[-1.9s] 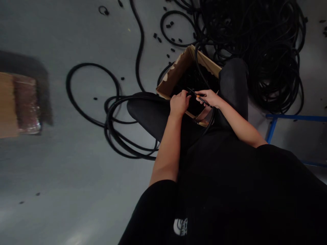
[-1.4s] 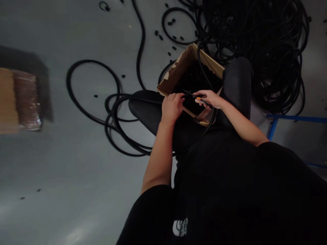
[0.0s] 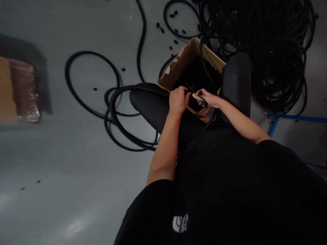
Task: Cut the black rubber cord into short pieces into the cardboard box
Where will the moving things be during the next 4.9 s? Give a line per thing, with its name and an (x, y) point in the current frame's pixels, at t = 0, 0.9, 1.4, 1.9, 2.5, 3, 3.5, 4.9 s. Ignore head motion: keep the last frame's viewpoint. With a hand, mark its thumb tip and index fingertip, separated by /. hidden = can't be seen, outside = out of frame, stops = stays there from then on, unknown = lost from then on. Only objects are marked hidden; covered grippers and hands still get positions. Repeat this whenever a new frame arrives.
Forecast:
black scissors with orange band: (197, 95) (197, 95) (198, 95) (199, 93) (198, 97) (199, 95) (199, 96) (199, 67)
long black rubber cord: (156, 92) (156, 91) (155, 89) (156, 86) (155, 87) (158, 87) (158, 86) outside
right hand: (187, 97)/(197, 95) (187, 97)/(198, 93) (192, 98)/(200, 93) (191, 98)/(200, 93) (193, 103)/(197, 96) (189, 102)/(197, 95) (194, 101)/(197, 95) (172, 67)/(175, 48)

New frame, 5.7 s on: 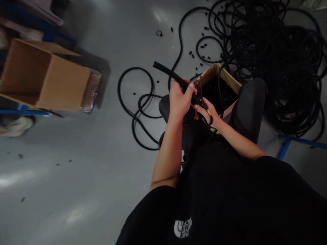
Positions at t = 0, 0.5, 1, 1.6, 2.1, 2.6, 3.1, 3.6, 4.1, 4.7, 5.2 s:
black scissors with orange band: (203, 103) (207, 105) (207, 106) (211, 111) (223, 106) (230, 100) (219, 109) (215, 110) (214, 112) stops
long black rubber cord: (176, 77) (178, 92) (178, 93) (204, 85) (173, 103) (180, 106) (169, 110) (175, 109) (180, 109) (183, 108) (183, 108)
left hand: (194, 81)/(188, 82) (171, 79)/(169, 82) (154, 71)/(162, 80) (208, 94)/(205, 90) (196, 101)/(199, 94) (207, 109)/(209, 103) (191, 106)/(194, 102) (198, 109)/(202, 106) (204, 110)/(205, 107) (208, 110)/(211, 110) (207, 109)/(209, 108)
right hand: (187, 103)/(195, 103) (190, 108)/(202, 106) (190, 109)/(202, 108) (195, 105)/(200, 105) (212, 102)/(214, 100) (219, 95)/(220, 95) (209, 108)/(211, 105) (209, 113)/(209, 109) (211, 115)/(212, 116) (208, 115)/(212, 115) (209, 113)/(212, 115)

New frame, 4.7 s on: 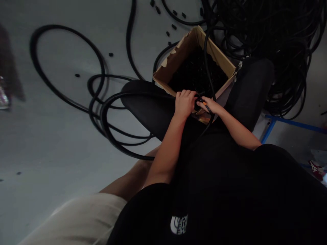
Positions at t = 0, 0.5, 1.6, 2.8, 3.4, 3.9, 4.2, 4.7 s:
black scissors with orange band: (203, 102) (202, 100) (205, 96) (202, 100) stops
right hand: (195, 103)/(200, 104) (195, 101)/(199, 103) (195, 97)/(199, 96) (196, 103)/(196, 100) stops

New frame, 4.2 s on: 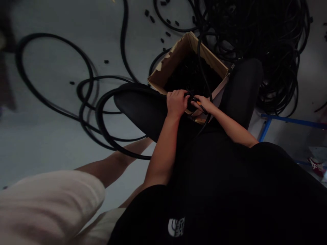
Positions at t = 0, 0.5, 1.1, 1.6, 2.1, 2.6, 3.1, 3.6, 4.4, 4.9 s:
black scissors with orange band: (196, 101) (196, 101) (198, 101) (197, 99) (197, 98) (197, 101) (198, 100) (200, 94) (198, 98) (198, 98)
long black rubber cord: (154, 93) (155, 93) (156, 93) (155, 92) (155, 92) (155, 92) (154, 92) (157, 92) (138, 99) (142, 98)
left hand: (187, 96)/(188, 95) (187, 96)/(189, 95) (188, 97)/(191, 96) (186, 95)/(188, 94) (187, 96)/(189, 93) (189, 98)/(190, 96) (188, 96)/(189, 94) (192, 100)/(194, 96) (174, 95)/(174, 92) (179, 96)/(180, 94)
right hand: (190, 102)/(192, 103) (190, 103)/(191, 101) (189, 103)/(191, 101) (189, 102)/(195, 102) (193, 102)/(194, 101) (193, 103)/(194, 101) (192, 102)/(194, 101) (189, 93)/(194, 94) (191, 100)/(190, 96) (191, 100)/(190, 97)

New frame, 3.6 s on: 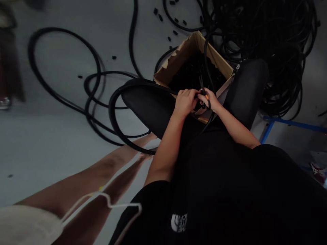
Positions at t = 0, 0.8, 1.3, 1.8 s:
long black rubber cord: (162, 89) (143, 95) (147, 94) (148, 88)
left hand: (196, 98)/(198, 95) (178, 92)/(179, 90) (183, 94)/(184, 93) (184, 89)/(185, 88)
right hand: (193, 92)/(198, 93) (195, 99)/(194, 95) (195, 99)/(194, 95) (194, 95)/(194, 91)

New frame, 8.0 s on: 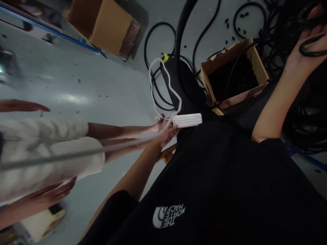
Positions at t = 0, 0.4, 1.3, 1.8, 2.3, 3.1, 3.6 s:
black scissors with orange band: hidden hidden (252, 53) hidden hidden (250, 47) (237, 54)
long black rubber cord: hidden hidden (212, 43) (244, 4) (244, 39) (230, 48) (227, 49)
left hand: (183, 123)/(176, 118) (181, 126)/(179, 127) (236, 57)/(242, 55) (227, 11)/(237, 1) (236, 62)/(244, 37) (222, 54)/(227, 49) (222, 53)/(226, 52)

